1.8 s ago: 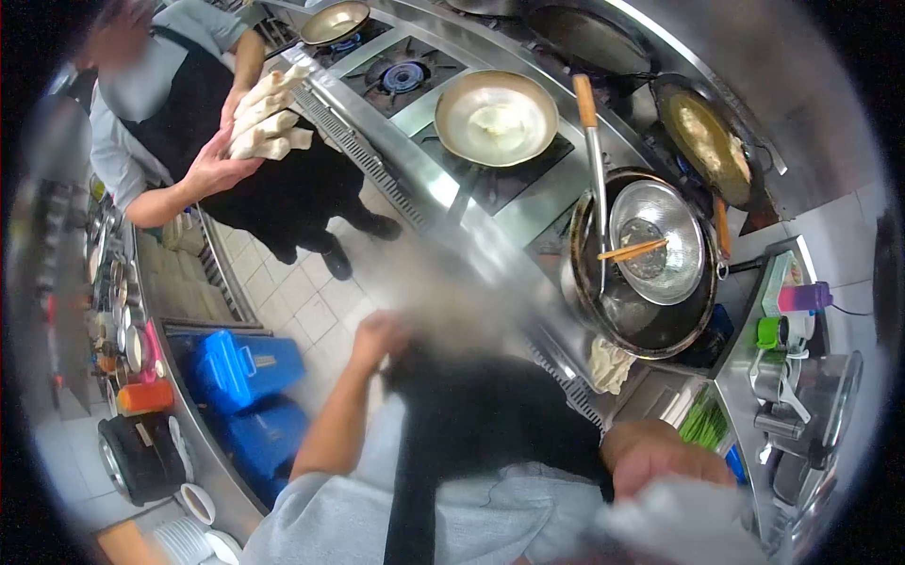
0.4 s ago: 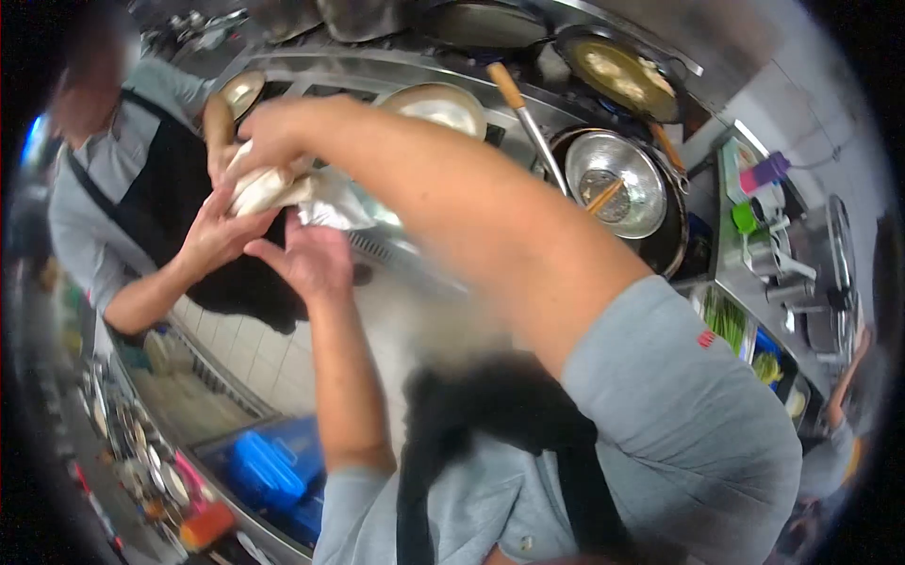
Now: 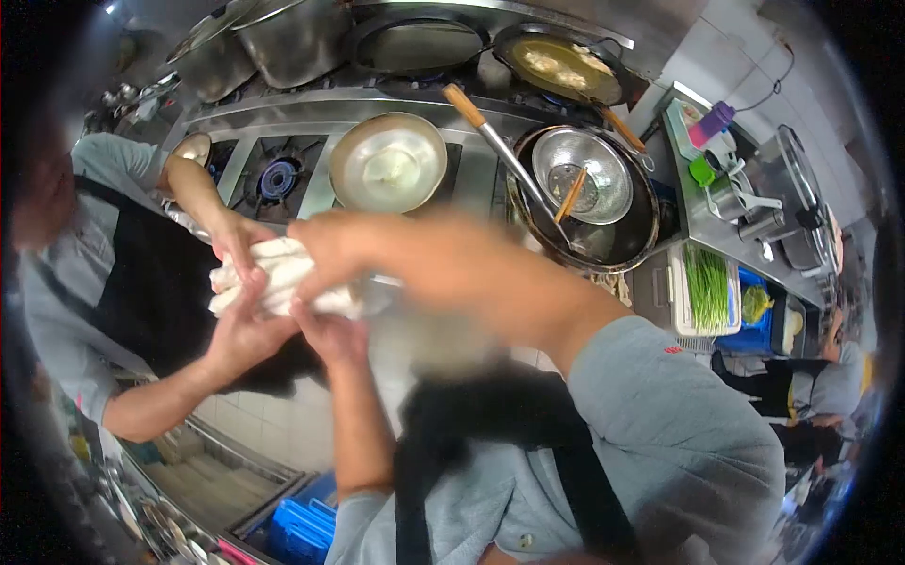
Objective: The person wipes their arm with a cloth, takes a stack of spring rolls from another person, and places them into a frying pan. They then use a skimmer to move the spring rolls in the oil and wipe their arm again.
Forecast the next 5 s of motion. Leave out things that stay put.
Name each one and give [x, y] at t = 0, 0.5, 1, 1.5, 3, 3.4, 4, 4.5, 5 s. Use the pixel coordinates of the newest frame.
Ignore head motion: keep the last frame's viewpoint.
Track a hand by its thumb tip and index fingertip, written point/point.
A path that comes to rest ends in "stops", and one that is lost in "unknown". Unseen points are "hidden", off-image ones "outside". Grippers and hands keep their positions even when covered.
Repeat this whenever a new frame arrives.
stack of spring rolls: [283, 277] [362, 257] [472, 220] [483, 230] [594, 234] [599, 232] [673, 233] [721, 252] [719, 231]
white wiping cloth: [371, 297] hidden hidden hidden hidden [505, 275] [548, 225] [642, 177] [612, 163]
fried food pieces: [557, 64] [557, 64] [557, 64] [557, 64] [557, 64] [557, 64] [557, 64] [557, 64] [581, 66]
left hand: [285, 303]/[303, 256] [381, 286]/[404, 252] [509, 254]/[490, 225] [529, 273]/[491, 234] [559, 282]/[545, 230] [487, 263]/[488, 244] [524, 165]/[537, 173] [648, 134]/[641, 135] [624, 120]/[619, 120]
right hand: [308, 300]/[305, 245] [411, 285]/[419, 233] [521, 252]/[522, 206] [502, 244]/[472, 232] [621, 210]/[549, 198] [637, 208]/[561, 196] [716, 230]/[656, 191] [754, 257]/[718, 210] [748, 233]/[713, 198]

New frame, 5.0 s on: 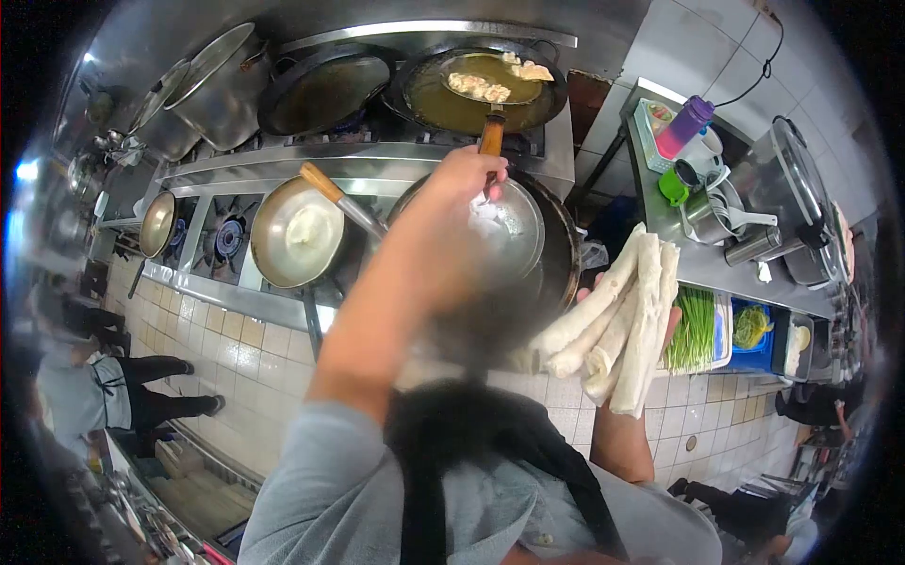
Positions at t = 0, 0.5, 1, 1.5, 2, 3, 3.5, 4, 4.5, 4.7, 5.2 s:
stack of spring rolls: [622, 319] [606, 297] [555, 182] [486, 128] [473, 120] [483, 115] [453, 98] stops
white wiping cloth: [489, 220] [487, 241] [414, 268] [378, 266] [381, 266] [398, 269] [395, 278] [385, 290] [413, 282] hidden hidden
mesh skimmer with wooden handle: [496, 110] [499, 118] [463, 106] [405, 91] [409, 85] [425, 97] [419, 102] [410, 108] [426, 106] [468, 103] [560, 124]
fried food pieces: [492, 83] [495, 82] [467, 62] [407, 44] [407, 41] [427, 51] [420, 55] [411, 59] [420, 60] [455, 53] [526, 89]
left hand: [505, 160]/[500, 160] [498, 176]/[498, 178] [438, 184]/[442, 174] [394, 178]/[394, 159] [393, 184]/[390, 161] [415, 187]/[415, 166] [409, 190]/[407, 171] [403, 202]/[403, 180] [427, 194]/[428, 178] [476, 200]/[475, 184] [446, 252]/[450, 224]
right hand: [685, 311]/[631, 260] [675, 278]/[617, 236] [603, 147]/[563, 124] [528, 94]/[493, 81] [515, 92]/[484, 86] [521, 99]/[492, 88] [515, 143]/[496, 138] [449, 131]/[444, 126] [488, 155]/[476, 155] [464, 174]/[448, 179] [557, 181]/[553, 173]

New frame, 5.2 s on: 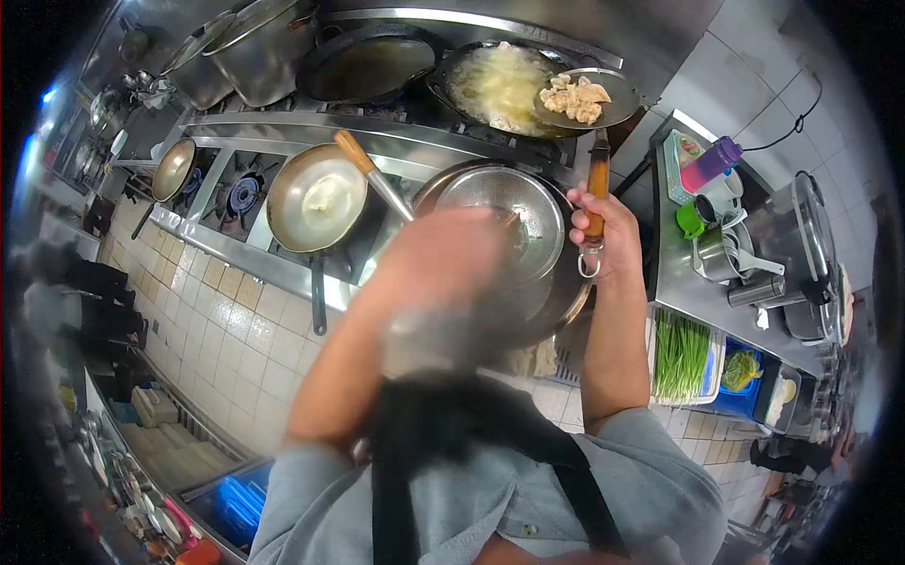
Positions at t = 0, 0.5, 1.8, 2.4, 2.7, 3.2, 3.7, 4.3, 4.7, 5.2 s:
mesh skimmer with wooden handle: [600, 138] [601, 133] [551, 74] [571, 84] [586, 87] [483, 101] [505, 121] [556, 109] [581, 112] [598, 106]
fried food pieces: [574, 99] [511, 96] stops
left hand: [476, 240]/[482, 214] [298, 343]/[304, 338] [336, 433]/[340, 432] [339, 428]/[342, 422] [342, 436]/[340, 428] [326, 412]/[327, 412] [326, 425]/[326, 424] [324, 424]/[327, 418] [330, 423]/[333, 427] [335, 421]/[337, 421]
right hand: [589, 192]/[585, 184] [581, 199]/[583, 197] [575, 131]/[575, 99] [611, 134]/[603, 99] [609, 154]/[614, 118] [515, 193]/[527, 151] [537, 217]/[551, 174] [568, 196]/[586, 162] [580, 189]/[598, 158] [593, 188]/[612, 152]

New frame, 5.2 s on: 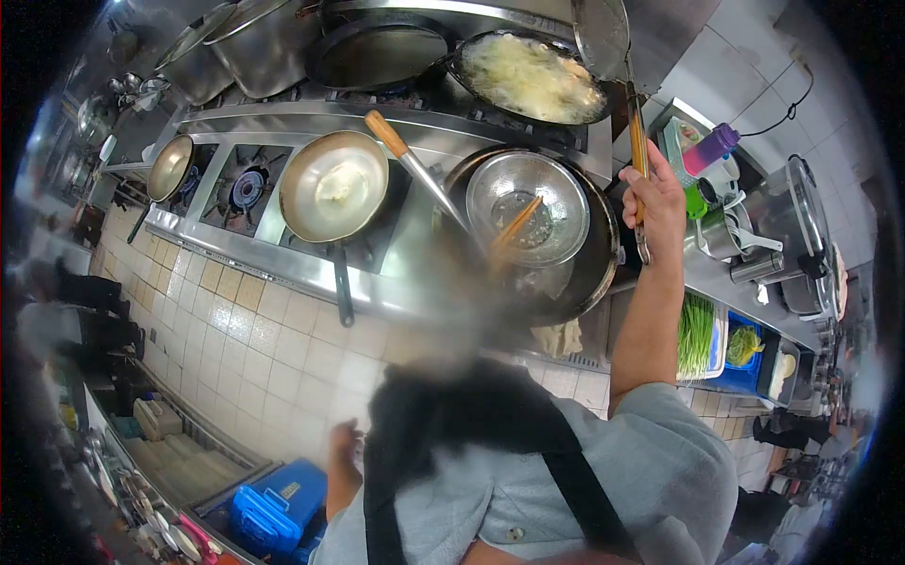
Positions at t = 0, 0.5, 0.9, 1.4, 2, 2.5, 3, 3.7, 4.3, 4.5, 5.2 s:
mesh skimmer with wooden handle: [631, 96] [584, 78] [563, 87] [618, 80] [635, 114] [609, 134] [603, 110] [637, 111] [636, 108] [646, 109] [620, 121]
left hand: [358, 417]/[358, 418] [355, 420]/[357, 422] [358, 421]/[361, 430] [358, 420]/[360, 423] [357, 416]/[358, 412] [330, 410]/[332, 411] [334, 412]/[336, 414] [371, 418]/[374, 419] stops
right hand: [629, 169]/[641, 138] [601, 138]/[606, 107] [591, 136]/[590, 105] [629, 147]/[637, 121] [636, 209]/[648, 178] [611, 240]/[624, 202] [592, 198]/[611, 164] [625, 168]/[640, 147] [636, 184]/[644, 158] [643, 186]/[651, 161] [627, 192]/[634, 166]

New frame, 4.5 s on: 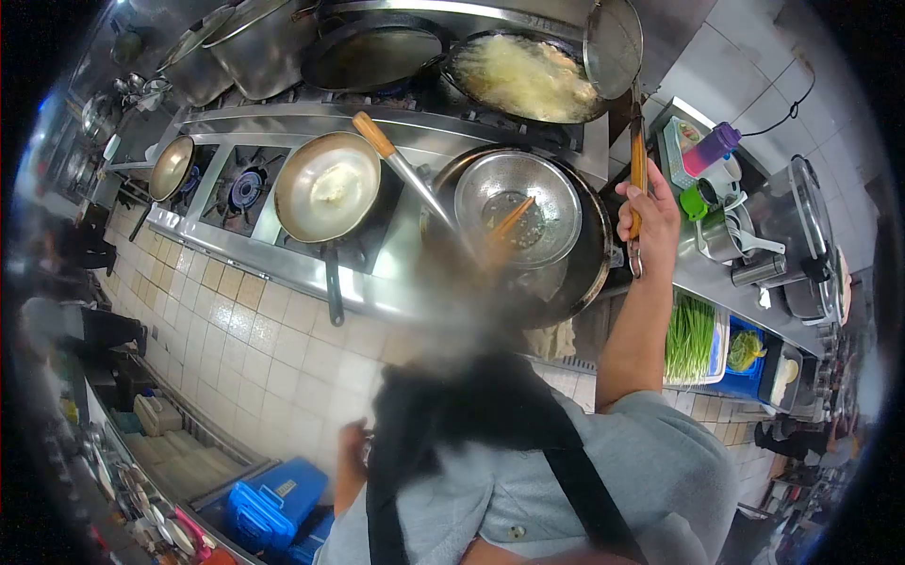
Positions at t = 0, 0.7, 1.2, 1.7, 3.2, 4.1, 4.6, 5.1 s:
mesh skimmer with wooden handle: [636, 105] [608, 118] [605, 108] [624, 107] [633, 143] [634, 317] [588, 319] [589, 306]
left hand: [366, 416]/[367, 416] [366, 415]/[367, 413] [366, 419]/[369, 424] [368, 420]/[371, 424] [363, 420]/[366, 421] [332, 395]/[333, 397] [342, 457]/[344, 451] [335, 457]/[337, 448]
right hand: [633, 184]/[643, 158] [617, 191]/[627, 164] [608, 171]/[619, 148] [619, 178]/[630, 151] [636, 252]/[647, 212] [591, 460]/[621, 417] [572, 417]/[583, 385] [520, 484]/[523, 474]

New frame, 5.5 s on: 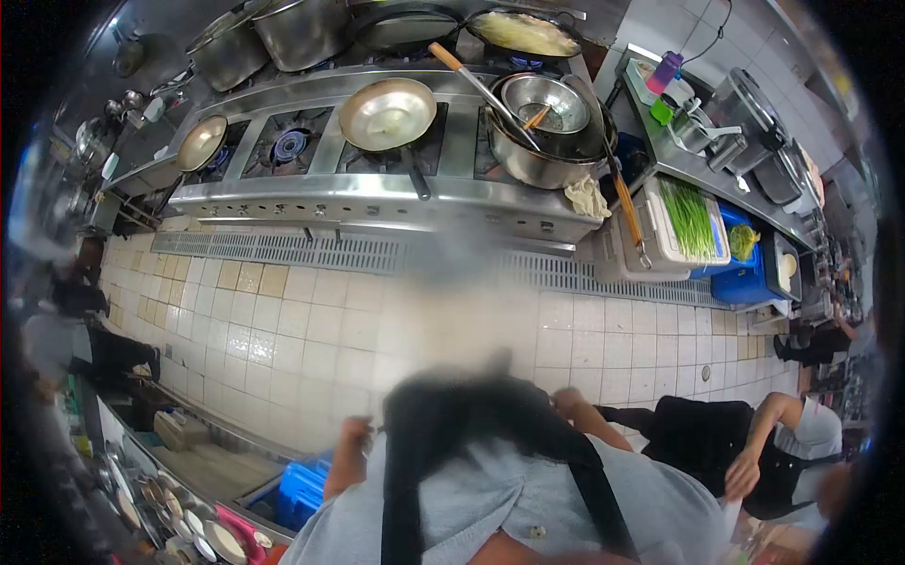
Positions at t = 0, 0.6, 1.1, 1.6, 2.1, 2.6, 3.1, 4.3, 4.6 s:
wooden chopstick: [536, 119] [536, 119] [536, 119] [563, 73] [543, 52] [534, 46] [576, 55] [547, 50] [548, 33]
left hand: [370, 419]/[372, 412] [355, 409]/[357, 404] [377, 378]/[377, 381] [332, 327]/[333, 320] [372, 331]/[368, 332] [386, 343]/[387, 344] stops
right hand: [555, 410]/[555, 403] [538, 329]/[537, 325] [535, 138]/[533, 125] [552, 57]/[556, 53] [550, 30]/[551, 30] [547, 26]/[546, 27] [588, 38]/[586, 40] [572, 34]/[569, 35] [570, 23]/[569, 22]

